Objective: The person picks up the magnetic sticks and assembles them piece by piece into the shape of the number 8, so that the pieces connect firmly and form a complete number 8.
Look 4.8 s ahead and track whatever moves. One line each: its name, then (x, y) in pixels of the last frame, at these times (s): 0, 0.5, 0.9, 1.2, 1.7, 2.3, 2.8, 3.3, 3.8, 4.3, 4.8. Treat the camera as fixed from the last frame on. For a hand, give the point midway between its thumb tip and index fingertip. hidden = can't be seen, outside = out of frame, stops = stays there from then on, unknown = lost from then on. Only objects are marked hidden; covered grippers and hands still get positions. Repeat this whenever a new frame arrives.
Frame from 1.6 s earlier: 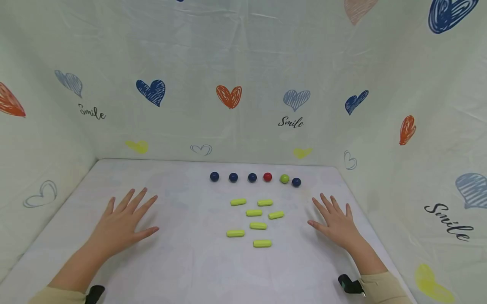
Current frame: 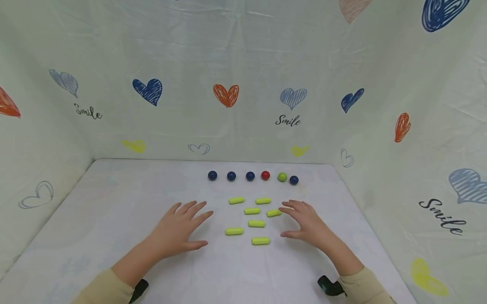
lime green magnetic stick: (261, 241) (261, 241) (261, 241) (261, 241) (261, 241) (261, 241) (261, 240) (259, 236) (249, 224) (237, 214) (226, 204)
left hand: (206, 230) (219, 239) (229, 242) (237, 243) (246, 244) (251, 246) (252, 245) (250, 239) (241, 229) (229, 218) (218, 207)
right hand: (279, 225) (268, 233) (263, 239) (264, 240) (267, 243) (272, 244) (272, 244) (270, 239) (265, 230) (257, 222) (247, 213)

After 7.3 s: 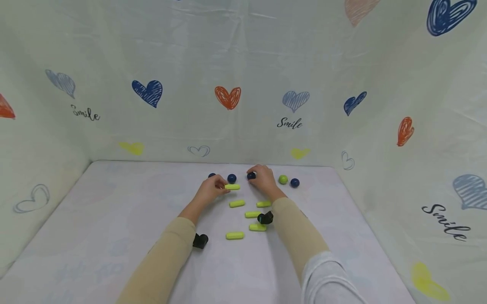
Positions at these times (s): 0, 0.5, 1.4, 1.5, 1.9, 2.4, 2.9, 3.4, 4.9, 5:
dark blue magnetic ball: (251, 176) (250, 174) (248, 178) (247, 178) (245, 182) (240, 186) (240, 185) (248, 184) (252, 187) (252, 187)
left hand: (225, 189) (225, 189) (223, 188) (223, 188) (221, 188) (220, 189) (220, 189) (224, 184) (231, 179) (231, 179)
right hand: (246, 178) (245, 176) (243, 179) (243, 179) (241, 183) (237, 187) (236, 187) (243, 185) (247, 189) (247, 189)

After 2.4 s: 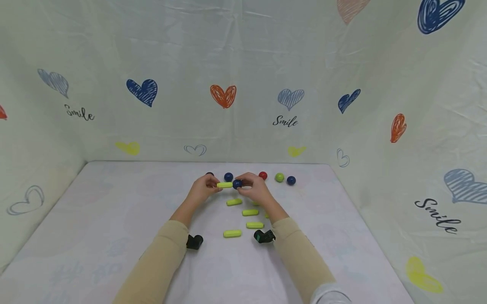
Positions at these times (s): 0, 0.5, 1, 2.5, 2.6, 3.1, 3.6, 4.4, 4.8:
lime green magnetic stick: (224, 185) (224, 184) (232, 182) (237, 189) (237, 189) (237, 189) (238, 188) (237, 182) (236, 182)
dark blue magnetic ball: (237, 184) (237, 183) (244, 182) (248, 186) (248, 186) (249, 187) (249, 185) stops
dark blue magnetic ball: (228, 177) (228, 177) (228, 177) (229, 176) (229, 176) (228, 176) (229, 174) (222, 168) (217, 174)
left hand: (217, 188) (216, 187) (221, 182) (228, 178) (228, 178) (227, 178) (227, 176) (220, 169) (214, 175)
right hand: (233, 185) (232, 186) (239, 184) (244, 188) (244, 188) (244, 188) (245, 186) stops

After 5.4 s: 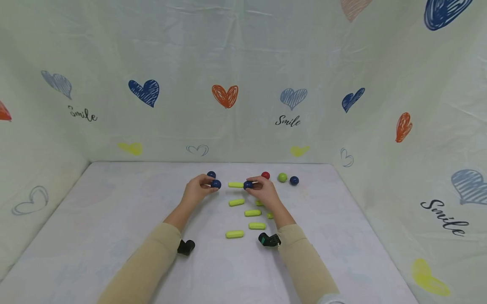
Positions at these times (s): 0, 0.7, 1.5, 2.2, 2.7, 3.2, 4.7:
left hand: (212, 186) (216, 189) (220, 185) (221, 188) (218, 189) (225, 195) (238, 205)

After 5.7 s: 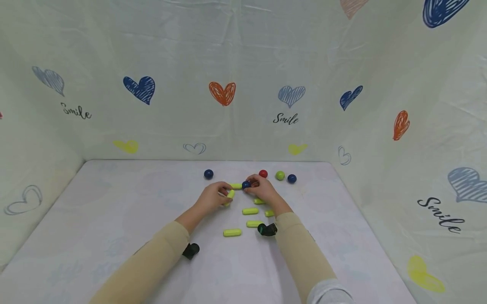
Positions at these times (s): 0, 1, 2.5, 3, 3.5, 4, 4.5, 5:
left hand: (230, 196) (217, 193) (218, 196) (218, 196) (218, 195) (213, 187) (208, 177) (208, 176)

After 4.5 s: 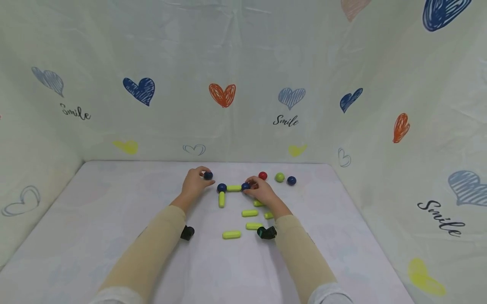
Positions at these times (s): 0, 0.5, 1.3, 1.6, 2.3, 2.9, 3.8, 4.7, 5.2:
dark blue magnetic ball: (208, 176) (208, 175) (208, 175) (207, 177) (209, 184) (216, 194) (217, 206) (222, 210) (222, 209)
left hand: (208, 178) (208, 177) (207, 179) (207, 180) (209, 187) (215, 196) (217, 209) (223, 215) (223, 213)

